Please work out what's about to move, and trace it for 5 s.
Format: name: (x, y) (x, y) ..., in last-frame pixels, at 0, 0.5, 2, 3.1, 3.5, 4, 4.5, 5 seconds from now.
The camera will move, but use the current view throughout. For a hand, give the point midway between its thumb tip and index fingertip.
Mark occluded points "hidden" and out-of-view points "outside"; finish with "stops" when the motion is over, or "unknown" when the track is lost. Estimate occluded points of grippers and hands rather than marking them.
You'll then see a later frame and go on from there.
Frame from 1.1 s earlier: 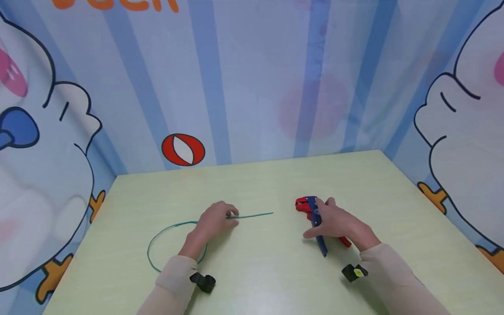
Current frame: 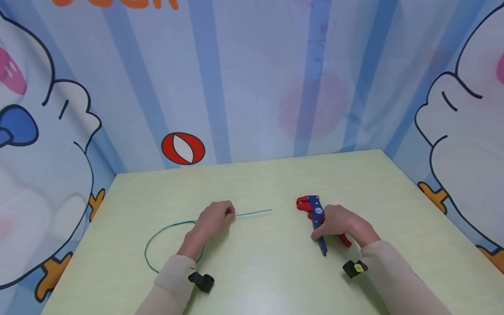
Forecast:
red and blue wire stripper: (317, 217) (318, 214) (299, 212) (297, 214) stops
right hand: (313, 226) (314, 221) (289, 223) (284, 224) stops

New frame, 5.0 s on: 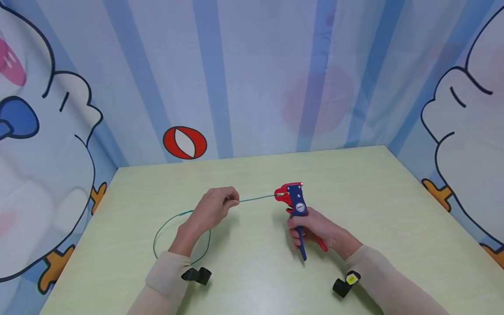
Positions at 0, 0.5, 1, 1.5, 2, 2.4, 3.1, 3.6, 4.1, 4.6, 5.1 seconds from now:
thin green wire: (179, 214) (178, 214) (177, 212) (177, 215) (176, 214) (175, 216) (174, 218) (173, 220) stops
left hand: (240, 200) (240, 201) (239, 201) (240, 202) (238, 201) (237, 201) (238, 203) (237, 204) (236, 208) stops
right hand: (285, 220) (285, 221) (283, 221) (286, 219) (284, 220) (286, 217) (295, 207) (295, 211) (298, 214) (301, 221) (301, 220)

